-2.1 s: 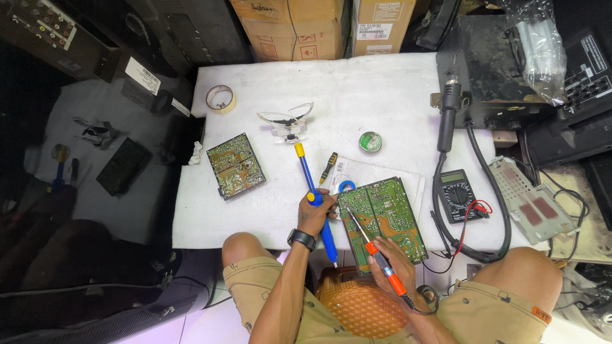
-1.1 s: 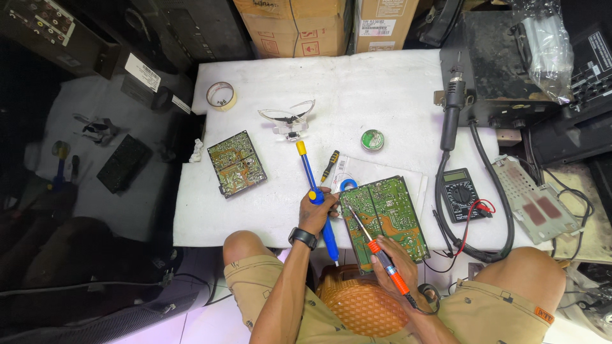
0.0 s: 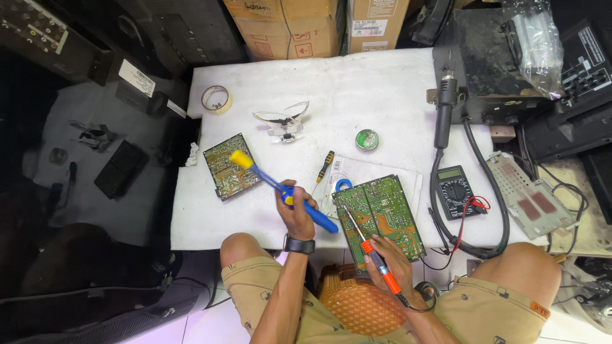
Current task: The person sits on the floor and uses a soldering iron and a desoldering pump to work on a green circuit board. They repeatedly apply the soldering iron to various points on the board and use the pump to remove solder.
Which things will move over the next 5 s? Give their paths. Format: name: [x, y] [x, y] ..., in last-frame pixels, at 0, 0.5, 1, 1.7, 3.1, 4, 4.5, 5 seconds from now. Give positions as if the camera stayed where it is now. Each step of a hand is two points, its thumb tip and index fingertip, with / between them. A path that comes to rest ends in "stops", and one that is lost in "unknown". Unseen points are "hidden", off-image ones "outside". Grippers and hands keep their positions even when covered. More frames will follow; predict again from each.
orange-handled soldering iron: [376, 259] [376, 260] [376, 260] [417, 254] [478, 258] [385, 254] stops
blue and yellow desoldering pump: [286, 193] [296, 202] [304, 199] [320, 244] [376, 266] [300, 212] stops
left hand: [298, 188]/[295, 185] [315, 204]/[298, 189] [324, 204]/[307, 188] [348, 240]/[328, 230] [381, 262]/[385, 260] [317, 201]/[305, 202] stops
right hand: [366, 258]/[371, 243] [367, 259]/[371, 244] [367, 258]/[372, 245] [406, 252]/[416, 234] [477, 264]/[461, 237] [374, 254]/[378, 237] stops

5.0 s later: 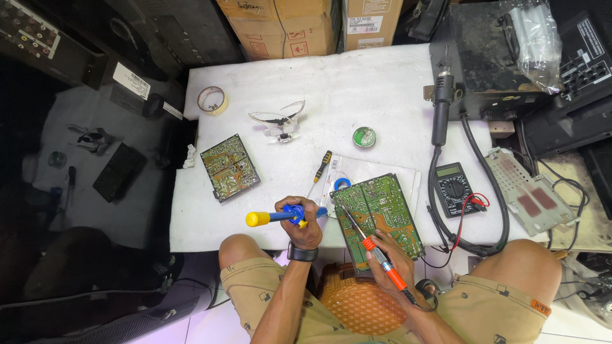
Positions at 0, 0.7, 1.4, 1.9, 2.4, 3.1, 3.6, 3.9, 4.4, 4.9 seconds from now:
orange-handled soldering iron: [379, 255] [379, 255] [379, 256] [390, 256] [386, 256] [483, 242] [442, 261] [429, 266] [437, 244] [378, 253]
blue and yellow desoldering pump: [293, 214] [289, 214] [308, 203] [282, 190] [317, 201] [359, 258] [363, 280] [380, 295] [385, 279] [307, 196]
left hand: [309, 205]/[297, 204] [308, 206]/[290, 203] [326, 207]/[308, 191] [297, 182]/[284, 177] [333, 198]/[322, 192] [356, 257]/[368, 241] [363, 280]/[362, 273] [387, 289]/[394, 278] [408, 291]/[404, 266] [327, 191]/[325, 191]
right hand: [369, 255]/[372, 238] [369, 255]/[372, 238] [370, 256]/[372, 237] [380, 256]/[384, 239] [376, 255]/[380, 239] [477, 239]/[480, 216] [437, 264]/[428, 243] [424, 271]/[412, 249] [433, 247]/[423, 224] [372, 257]/[374, 240]

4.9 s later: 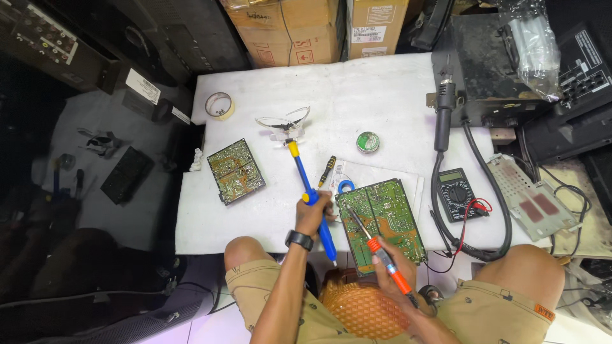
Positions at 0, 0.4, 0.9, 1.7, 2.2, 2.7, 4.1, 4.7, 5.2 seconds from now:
orange-handled soldering iron: [382, 256] [378, 257] [376, 258] [375, 259] [376, 259] [396, 238] [397, 238] [418, 250] [454, 275]
blue and yellow desoldering pump: [312, 200] [317, 204] [316, 204] [317, 204] [317, 204] [317, 203] [305, 185] [313, 228] [358, 291]
left hand: [331, 195]/[330, 195] [335, 197]/[335, 200] [336, 198]/[335, 201] [335, 199]/[335, 201] [336, 198]/[335, 201] [336, 197]/[334, 200] [314, 189]/[302, 171] [337, 231]/[313, 212] [362, 281]/[360, 280]
right hand: [377, 260]/[378, 243] [370, 262]/[375, 243] [369, 262]/[372, 243] [367, 263]/[372, 245] [369, 262]/[373, 243] [389, 238]/[385, 226] [389, 237]/[387, 224] [410, 251]/[411, 233] [449, 279]/[440, 252]

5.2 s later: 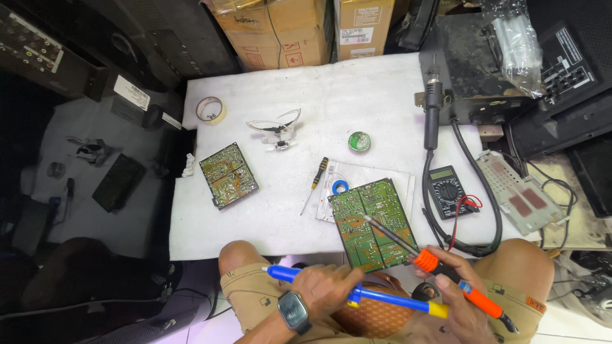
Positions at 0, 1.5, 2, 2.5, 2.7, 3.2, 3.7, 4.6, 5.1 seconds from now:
orange-handled soldering iron: [445, 271] [366, 258] [362, 257] [359, 258] [356, 259] [350, 261] stops
blue and yellow desoldering pump: [352, 290] [306, 204] stops
left hand: [355, 281]/[353, 280] [326, 197]/[318, 197] stops
right hand: [439, 275]/[432, 250] [357, 261]/[362, 243] [353, 261]/[360, 243] [351, 261]/[356, 244] [348, 260]/[352, 244] [343, 262]/[346, 247] stops

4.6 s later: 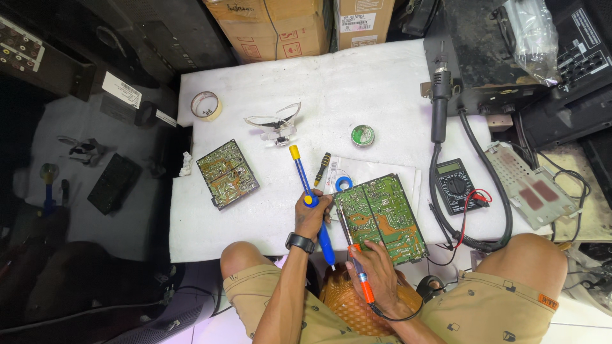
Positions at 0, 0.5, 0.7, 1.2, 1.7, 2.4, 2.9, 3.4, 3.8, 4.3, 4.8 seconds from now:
orange-handled soldering iron: [358, 264] [358, 264] [357, 265] [358, 264] [358, 264] [361, 264] [372, 272] [381, 268] [494, 252] [463, 275] [459, 238]
blue and yellow desoldering pump: [312, 203] [312, 202] [312, 203] [312, 203] [313, 202] [310, 175] [337, 215] [284, 211] [361, 264] [384, 312] [393, 286]
left hand: [331, 197]/[322, 196] [331, 197]/[322, 196] [331, 197]/[321, 196] [331, 197]/[323, 196] [332, 197]/[323, 195] [324, 176]/[312, 161] [358, 220]/[342, 203] [299, 199]/[291, 198] [370, 267]/[366, 255] [389, 305]/[391, 296] [391, 292]/[408, 274]
right hand: [349, 264]/[352, 249] [351, 263]/[352, 249] [351, 264]/[350, 250] [350, 263]/[352, 250] [350, 264]/[353, 251] [351, 264]/[355, 249] [362, 272]/[365, 260] [372, 270]/[377, 253] [479, 252]/[495, 230] [456, 283]/[450, 256] [452, 242]/[443, 224]

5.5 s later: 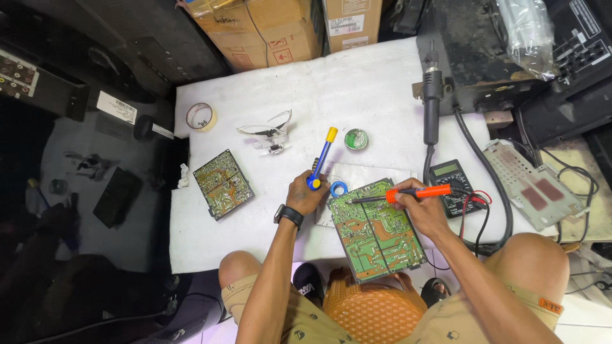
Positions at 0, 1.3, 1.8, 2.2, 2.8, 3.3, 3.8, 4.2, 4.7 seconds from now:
orange-handled soldering iron: [404, 194] [399, 188] [396, 185] stops
blue and yellow desoldering pump: [315, 181] [311, 193] [317, 195] [320, 196] stops
left hand: [328, 185]/[325, 179] [323, 198]/[325, 192] [325, 199]/[323, 193] [328, 201]/[322, 194] stops
right hand: [395, 195]/[393, 190] [390, 189]/[385, 186] [387, 189]/[382, 183] [387, 186]/[381, 182] [384, 185]/[379, 181] [382, 183]/[376, 179] [382, 185]/[377, 179] [385, 189]/[377, 180] [388, 192]/[380, 181]

